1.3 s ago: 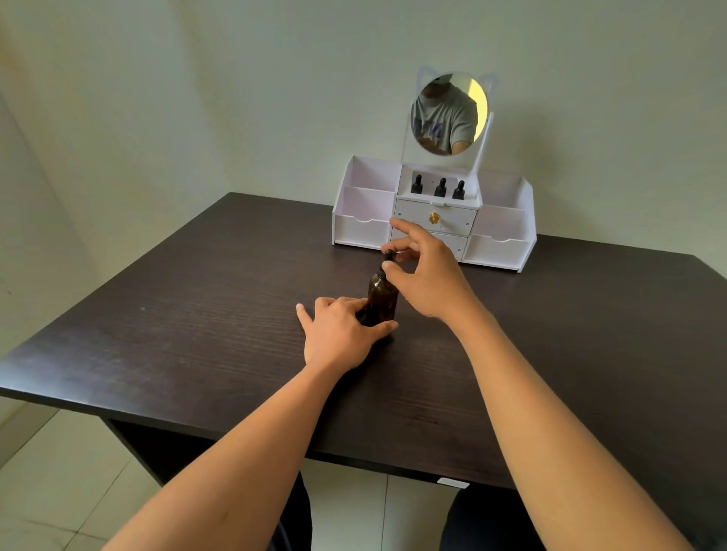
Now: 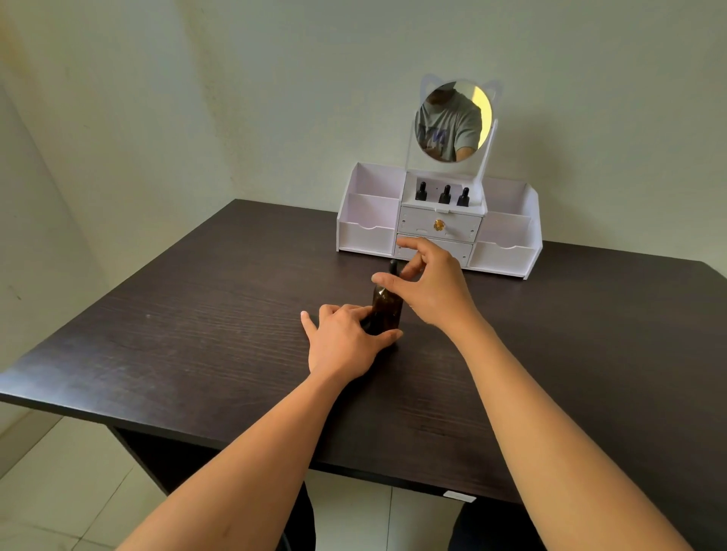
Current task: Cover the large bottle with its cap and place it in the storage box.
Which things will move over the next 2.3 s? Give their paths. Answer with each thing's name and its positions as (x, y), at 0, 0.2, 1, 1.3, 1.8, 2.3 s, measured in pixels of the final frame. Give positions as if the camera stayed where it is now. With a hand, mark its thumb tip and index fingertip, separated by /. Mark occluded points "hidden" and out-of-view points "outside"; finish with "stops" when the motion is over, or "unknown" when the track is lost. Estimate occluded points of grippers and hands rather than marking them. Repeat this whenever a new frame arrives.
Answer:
large amber glass bottle: (386, 307) (386, 306) (385, 308) (388, 304) (393, 252) (392, 245)
black dropper cap of the large bottle: (393, 270) (392, 269) (391, 270) (396, 274) (402, 220) (397, 215)
right hand: (376, 273)/(397, 235) (386, 273)/(395, 232) (374, 271)/(390, 246) (374, 304)/(389, 282) (382, 245)/(397, 230) (384, 245)/(406, 232)

